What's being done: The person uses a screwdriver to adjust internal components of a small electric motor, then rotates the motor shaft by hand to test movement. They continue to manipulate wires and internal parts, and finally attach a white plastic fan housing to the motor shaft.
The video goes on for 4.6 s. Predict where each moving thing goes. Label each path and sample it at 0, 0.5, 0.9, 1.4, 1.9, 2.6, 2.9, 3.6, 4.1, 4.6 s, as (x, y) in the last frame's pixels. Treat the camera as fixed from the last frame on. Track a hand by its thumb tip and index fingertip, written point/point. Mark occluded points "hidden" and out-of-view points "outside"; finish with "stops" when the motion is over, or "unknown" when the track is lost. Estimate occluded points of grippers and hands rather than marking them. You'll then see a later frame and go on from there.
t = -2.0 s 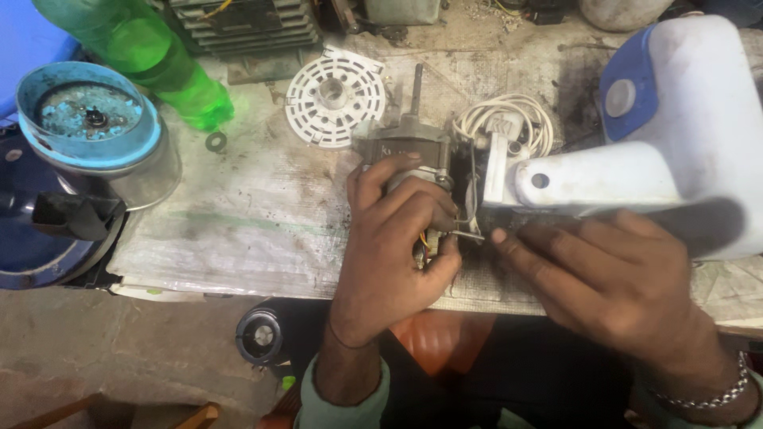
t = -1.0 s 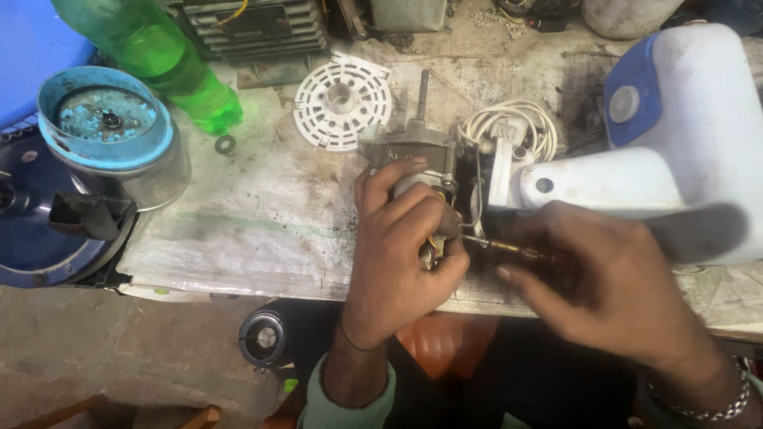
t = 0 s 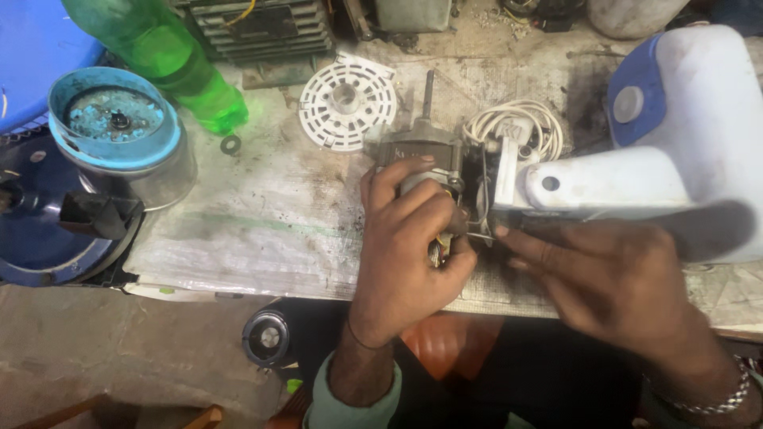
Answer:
amber-handled screwdriver: (489, 238) (503, 244) (491, 241) (492, 244) (498, 241) (505, 244) (501, 243) (491, 241) (475, 236) (471, 232)
right hand: (520, 267)/(506, 234) (521, 279)/(517, 247) (523, 267)/(515, 241) (514, 266)/(509, 242) (518, 256)/(527, 243) (528, 260)/(519, 237) (528, 272)/(525, 245) (512, 266)/(509, 236) (511, 266)/(495, 237) (514, 257)/(491, 230)

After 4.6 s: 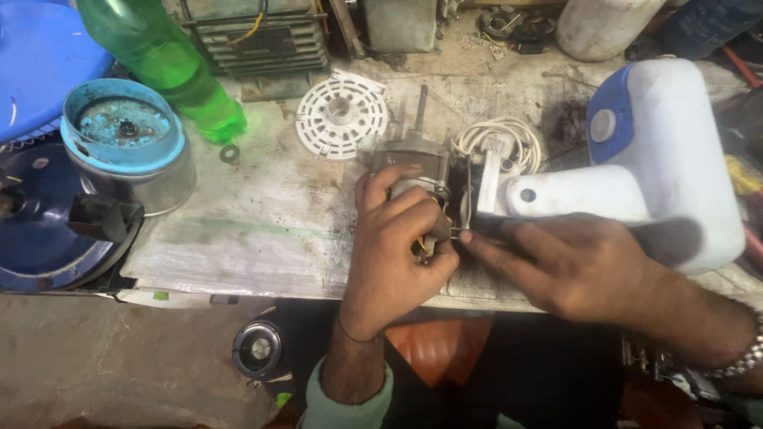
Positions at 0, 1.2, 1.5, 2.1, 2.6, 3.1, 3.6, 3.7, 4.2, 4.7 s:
amber-handled screwdriver: (457, 237) (521, 184) (490, 271) (546, 266) (575, 214) (621, 254) (596, 267) (618, 260) (539, 259) (502, 331)
white and blue fan base: (653, 169) (656, 141) (653, 173) (653, 173) (641, 140) (632, 120) stops
left hand: (443, 242)/(434, 238) (438, 196)/(371, 141) (433, 197)/(386, 146) (415, 249)/(438, 227) (421, 215)/(436, 188) (466, 260)/(472, 241) (445, 256)/(463, 232) (442, 255)/(462, 229) (458, 262)/(462, 247) (467, 273)/(481, 245)
right hand: (496, 260)/(475, 234) (526, 235)/(540, 171) (489, 277)/(495, 228) (515, 281)/(508, 258) (557, 230)/(566, 213) (581, 274)/(596, 261) (574, 292)/(586, 274) (569, 288)/(578, 265) (495, 285)/(488, 276) (498, 275)/(509, 280)

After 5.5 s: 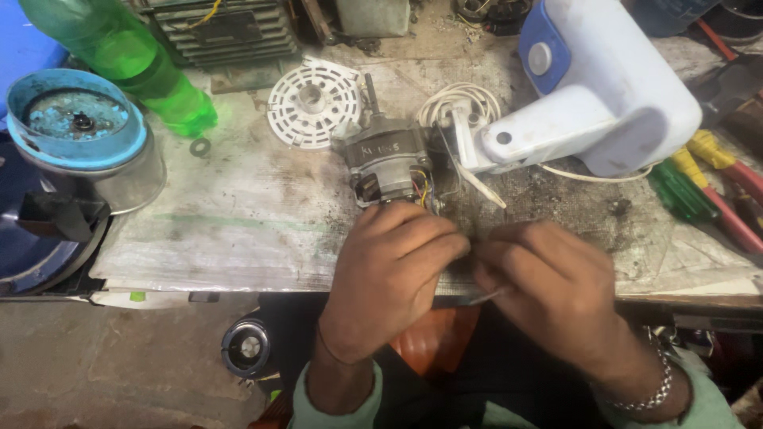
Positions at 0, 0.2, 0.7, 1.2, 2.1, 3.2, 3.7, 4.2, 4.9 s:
amber-handled screwdriver: (496, 293) (498, 273) (514, 217) (581, 275) (510, 219) hidden (507, 119) (553, 181) (558, 184)
small metal electric motor: (389, 163) (389, 163) (389, 163) (389, 163) (389, 163) (389, 163) (389, 164) (412, 201) (438, 188)
white and blue fan base: (601, 93) (601, 93) (601, 93) (601, 93) (601, 93) (601, 93) (593, 66) (697, 83) (703, 130)
left hand: (447, 256)/(462, 241) (451, 253)/(464, 238) (439, 256)/(437, 245) (416, 266)/(409, 256) (441, 300)/(440, 279) (385, 236)/(349, 198) (401, 193)/(350, 139) (435, 248)/(371, 138) (420, 217)/(410, 135)
right hand: (480, 264)/(489, 253) (476, 256)/(491, 242) (505, 221)/(510, 205) (519, 241)/(527, 237) (526, 231)/(538, 224) (552, 233)/(555, 221) (530, 175)/(519, 130) (557, 179)/(586, 132) (571, 183)/(571, 120)

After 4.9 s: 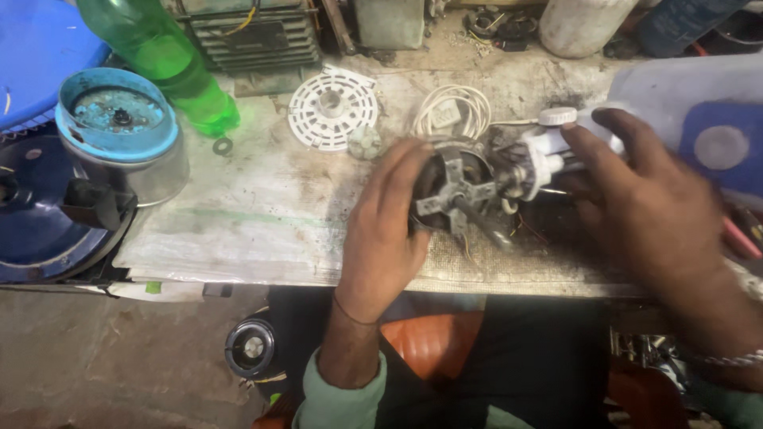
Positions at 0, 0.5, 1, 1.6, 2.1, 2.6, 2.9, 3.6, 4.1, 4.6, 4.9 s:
amber-handled screwdriver: (563, 193) (569, 184) (537, 235) (496, 211) (499, 213) hidden hidden hidden (593, 246) hidden hidden
small metal electric motor: (451, 191) (458, 197) (462, 197) (430, 178) (426, 181) (444, 207) (447, 198) (434, 187) (437, 189) (441, 189) (449, 185)
white and blue fan base: (701, 143) (689, 116) (672, 55) (680, 79) (675, 82) (660, 84) (660, 78) (667, 94) (678, 90) (683, 86) (683, 82)
round white slotted plastic housing: (333, 110) (333, 110) (333, 110) (333, 110) (340, 93) (487, 115) (482, 98) (442, 176) (437, 201) (441, 204) (441, 207)
left hand: (431, 220)/(425, 140) (464, 241)/(430, 152) (482, 245)/(427, 163) (350, 170)/(331, 113) (332, 96)/(324, 82) (472, 131)/(491, 47) (465, 120)/outside (444, 285)/(343, 83) (462, 244)/(362, 146) (473, 276)/(381, 160) (476, 301)/(377, 161)
right hand: (575, 193)/(576, 132) (582, 174)/(587, 144) (509, 261)/(513, 149) (470, 223)/(469, 137) (461, 226)/(473, 145) (459, 211)/(501, 122) (449, 212)/(509, 104) (465, 227)/(507, 125) (529, 265)/(538, 171) (510, 246)/(490, 158) (510, 249)/(492, 161)

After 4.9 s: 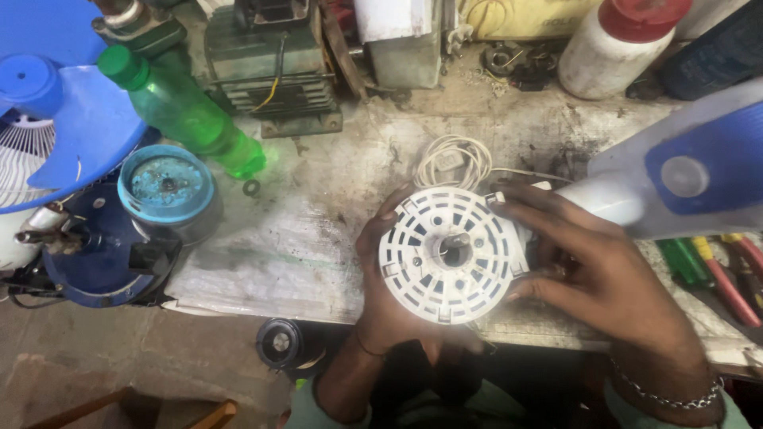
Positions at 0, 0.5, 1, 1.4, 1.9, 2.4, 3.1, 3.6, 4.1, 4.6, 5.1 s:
amber-handled screwdriver: hidden hidden (670, 216) (654, 207) (605, 226) (561, 248) (581, 250) (583, 251) (552, 261) (555, 264) (561, 268)
small metal electric motor: (451, 253) (452, 253) (452, 254) (455, 259) (457, 265) (457, 271) stops
white and blue fan base: (683, 174) (683, 151) (683, 151) (677, 144) (682, 175) (680, 191) stops
round white slotted plastic housing: (448, 255) (451, 253) (450, 254) (453, 258) (453, 263) (453, 269) stops
left hand: (474, 350)/(388, 220) (480, 333)/(394, 220) (480, 334)/(395, 221) (482, 341)/(397, 225) (476, 352)/(397, 231) (479, 355)/(395, 233) (480, 371)/(402, 239) (475, 373)/(394, 235) (478, 357)/(394, 232) stops
right hand: (512, 295)/(501, 209) (619, 236)/(655, 181) (631, 228)/(640, 206) (640, 223)/(665, 195) (564, 264)/(595, 169) (532, 313)/(537, 220) (539, 317)/(551, 215) (541, 317)/(552, 221) (519, 330)/(528, 208) (523, 327)/(531, 211) (522, 325)/(534, 215)

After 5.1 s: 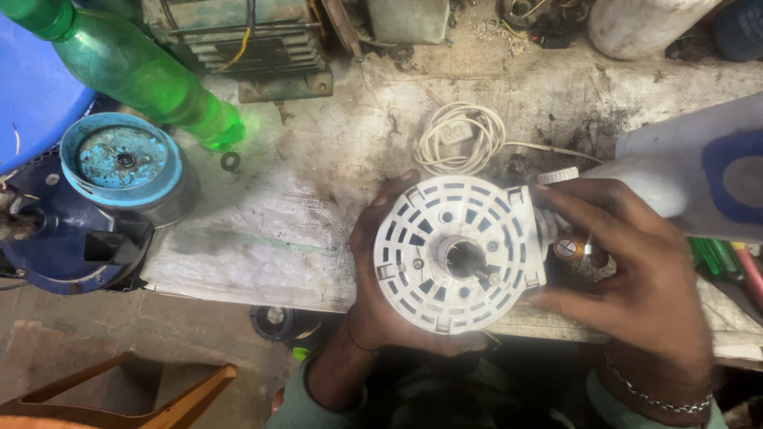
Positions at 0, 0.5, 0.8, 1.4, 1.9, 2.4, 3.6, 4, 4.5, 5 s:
amber-handled screwdriver: (571, 249) (578, 248) (579, 247) (660, 234) (624, 210) (571, 233) (689, 215) (616, 217) (588, 234) (574, 230)
small metal electric motor: (460, 256) (461, 258) (462, 258) (463, 250) (464, 246) (459, 245) (461, 244) (461, 242) (460, 238) (458, 233)
white and blue fan base: (721, 174) (721, 174) (721, 174) (721, 174) (721, 174) (721, 174) (721, 174) (721, 174) (731, 156) (738, 154)
round white slotted plastic housing: (454, 254) (456, 254) (455, 255) (457, 247) (457, 243) (454, 242) (456, 243) (456, 241) (454, 237) (451, 233)
left hand: (478, 345)/(394, 204) (478, 345)/(393, 205) (479, 344)/(395, 203) (475, 340)/(400, 192) (476, 336)/(402, 192) (469, 346)/(383, 193) (485, 325)/(397, 194) (485, 322)/(396, 193) (485, 318)/(396, 189) (482, 309)/(391, 187)
right hand: (524, 307)/(545, 191) (524, 307)/(546, 193) (525, 310)/(545, 195) (667, 244)/(704, 203) (571, 272)/(591, 187) (528, 299)/(525, 205) (634, 239)/(658, 212) (591, 229)/(715, 197) (542, 245)/(641, 189) (516, 240)/(598, 176)

